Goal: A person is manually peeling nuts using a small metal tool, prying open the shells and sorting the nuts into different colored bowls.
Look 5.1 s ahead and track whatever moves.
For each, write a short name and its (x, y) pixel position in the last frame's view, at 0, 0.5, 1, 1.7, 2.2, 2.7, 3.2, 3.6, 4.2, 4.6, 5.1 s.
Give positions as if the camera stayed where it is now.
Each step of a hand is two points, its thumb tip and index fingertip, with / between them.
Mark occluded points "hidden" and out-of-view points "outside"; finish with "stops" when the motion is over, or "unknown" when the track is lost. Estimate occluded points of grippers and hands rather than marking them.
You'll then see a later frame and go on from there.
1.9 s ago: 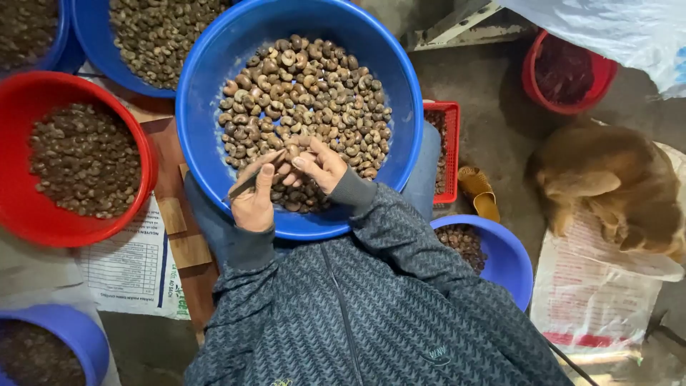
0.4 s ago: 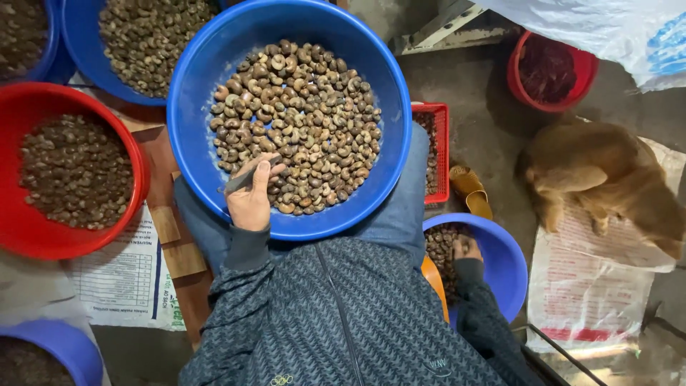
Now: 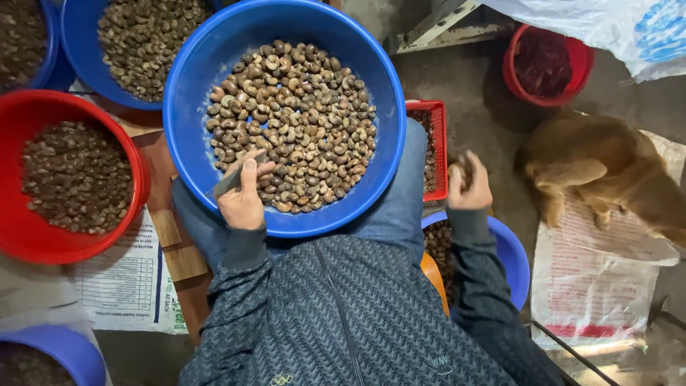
small metal peeling knife: (237, 176) (212, 193) (217, 189) (245, 182) (253, 179) stops
brown cashew nut: hidden hidden hidden (278, 153) (285, 160) (284, 159) (284, 160) (286, 163) (283, 161) (287, 159) (291, 161)
left hand: (248, 162)/(256, 151) (225, 176)/(222, 161) (228, 174)/(225, 159) (260, 164)/(264, 150) (270, 168)/(279, 157) (267, 168)/(273, 156) (262, 170)/(270, 156) (270, 169)/(277, 158) (262, 170)/(269, 158) (266, 169)/(274, 158) (271, 172)/(277, 160)
right hand: (455, 168)/(469, 152) (279, 132)/(272, 120) (253, 139)/(244, 125) (282, 158)/(287, 147) (291, 163)/(291, 153) (291, 159)/(290, 146) (289, 165)/(288, 150) (291, 167)/(290, 153) (291, 164)/(291, 165) (295, 164)/(289, 156) (296, 165)/(289, 149)

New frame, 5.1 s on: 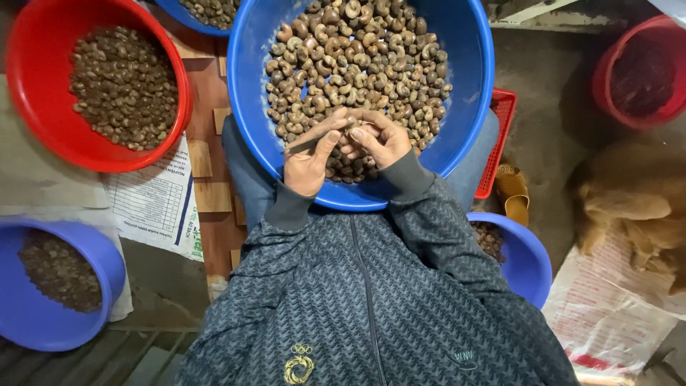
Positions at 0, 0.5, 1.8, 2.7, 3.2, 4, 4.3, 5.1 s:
small metal peeling knife: (313, 140) (309, 141) (278, 132) (293, 132) (301, 132) (297, 139) (294, 138) (300, 140)
brown cashew nut: hidden hidden hidden (345, 102) (343, 112) stops
left hand: (336, 133)/(345, 122) (327, 133)/(338, 121) (290, 121)/(289, 99) (303, 124)/(313, 105) (312, 126)/(325, 109) (314, 128)/(325, 115) (310, 127)/(322, 114) (317, 130)/(328, 116)
right hand: (358, 131)/(354, 111) (364, 132)/(363, 114) (349, 73)/(346, 56) (347, 101)/(354, 91) (352, 117)/(352, 101) (353, 120)/(355, 105) (348, 125)/(350, 108) (349, 121)/(349, 107)

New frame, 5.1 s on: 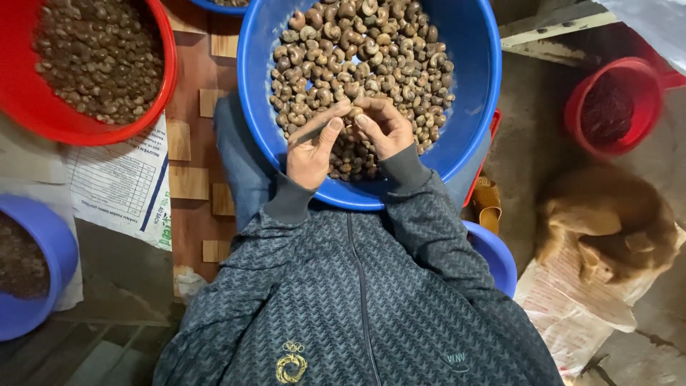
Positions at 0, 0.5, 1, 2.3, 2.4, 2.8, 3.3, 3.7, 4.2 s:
left hand: (335, 123)/(347, 109) (333, 121)/(345, 109) (338, 122)/(350, 111) (331, 121)/(341, 109) (334, 120)/(344, 110) (337, 120)/(348, 112) (332, 115)/(341, 107) (331, 120)/(337, 109) (328, 118)/(333, 106)
right hand: (360, 118)/(361, 103) (359, 119)/(362, 103) (360, 121)/(365, 97) (477, 151)/(485, 145) (493, 171)/(496, 170) (448, 230)/(455, 232) (483, 124)/(488, 116) (354, 98)/(353, 78) (347, 98)/(351, 92)

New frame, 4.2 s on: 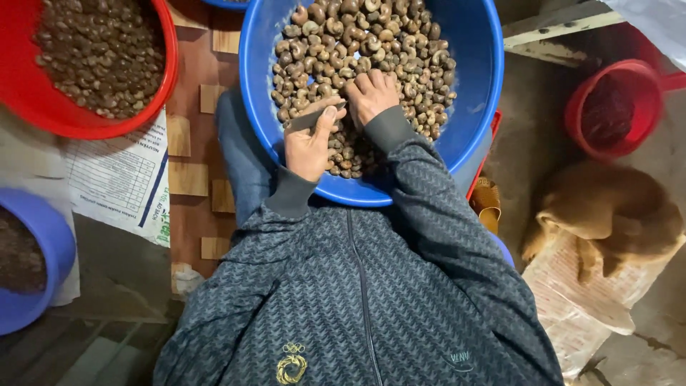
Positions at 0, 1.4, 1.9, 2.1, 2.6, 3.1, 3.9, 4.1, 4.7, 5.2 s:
small metal peeling knife: (313, 118) (312, 127) (317, 128) (315, 127) (315, 127) (315, 127) (327, 121) (328, 121) (318, 120) (317, 126)
left hand: (332, 113)/(337, 102) (344, 119)/(353, 110) (347, 122)/(354, 113) (341, 120)/(348, 111) (341, 120)/(351, 109) (339, 120)/(347, 109) (348, 116)/(355, 107) (347, 117)/(354, 106) (340, 117)/(345, 105) (342, 117)/(351, 103)
right hand: (350, 94)/(354, 89) (360, 121)/(361, 111) (360, 122)/(363, 116) (359, 124)/(362, 117) (364, 118)/(370, 116) (373, 118)/(374, 115) (490, 226)/(494, 228) (510, 189)/(513, 188) (390, 89)/(384, 71) (355, 120)/(361, 103)

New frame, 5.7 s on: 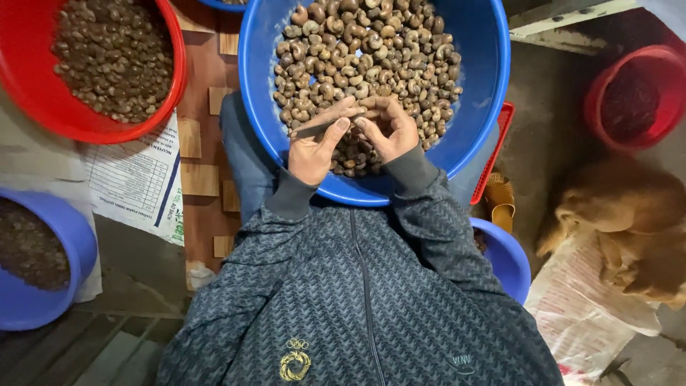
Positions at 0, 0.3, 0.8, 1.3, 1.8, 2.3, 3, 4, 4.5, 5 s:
brown cashew nut: (359, 114) (362, 117) (359, 116) (359, 115) (362, 110) (362, 110) (432, 126) hidden hidden hidden
right hand: (361, 120)/(366, 102) (364, 122)/(367, 106) (357, 124)/(364, 107) (359, 121)/(364, 109) (366, 117)/(361, 120) (373, 113)/(364, 128) (425, 130)/(421, 126) (509, 149)/(522, 137) (420, 94)/(424, 81) (403, 93)/(413, 91)

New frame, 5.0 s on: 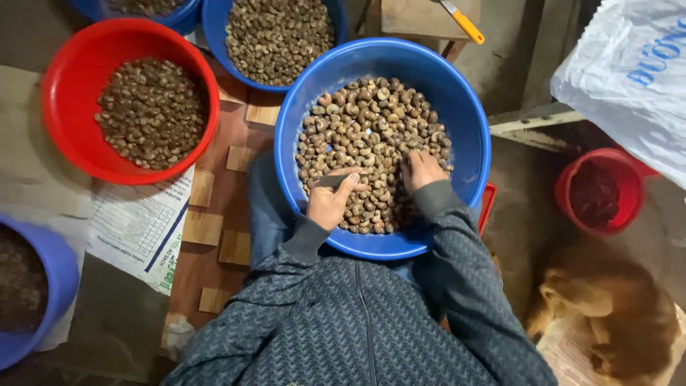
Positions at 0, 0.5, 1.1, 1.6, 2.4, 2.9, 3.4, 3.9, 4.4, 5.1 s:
small metal peeling knife: (337, 180) (338, 186) (337, 184) (338, 189) (338, 191) (338, 190) (341, 187) (344, 186) (352, 185) (359, 189)
left hand: (353, 177)/(358, 171) (366, 184)/(370, 177) (364, 182)/(371, 176) (362, 185)/(369, 180) (367, 191)/(371, 184) (363, 188)/(369, 180) (364, 185)/(369, 176) (368, 185)/(371, 178) (372, 186)/(378, 179) (377, 187)/(382, 183)
right hand: (402, 164)/(411, 163) (373, 189)/(371, 180) (381, 185)/(374, 178) (379, 190)/(373, 181) (375, 192)/(376, 180) (380, 185)/(381, 177) (382, 181)/(382, 175) (379, 183)/(380, 175) (382, 182)/(380, 176) (378, 189)/(375, 176)

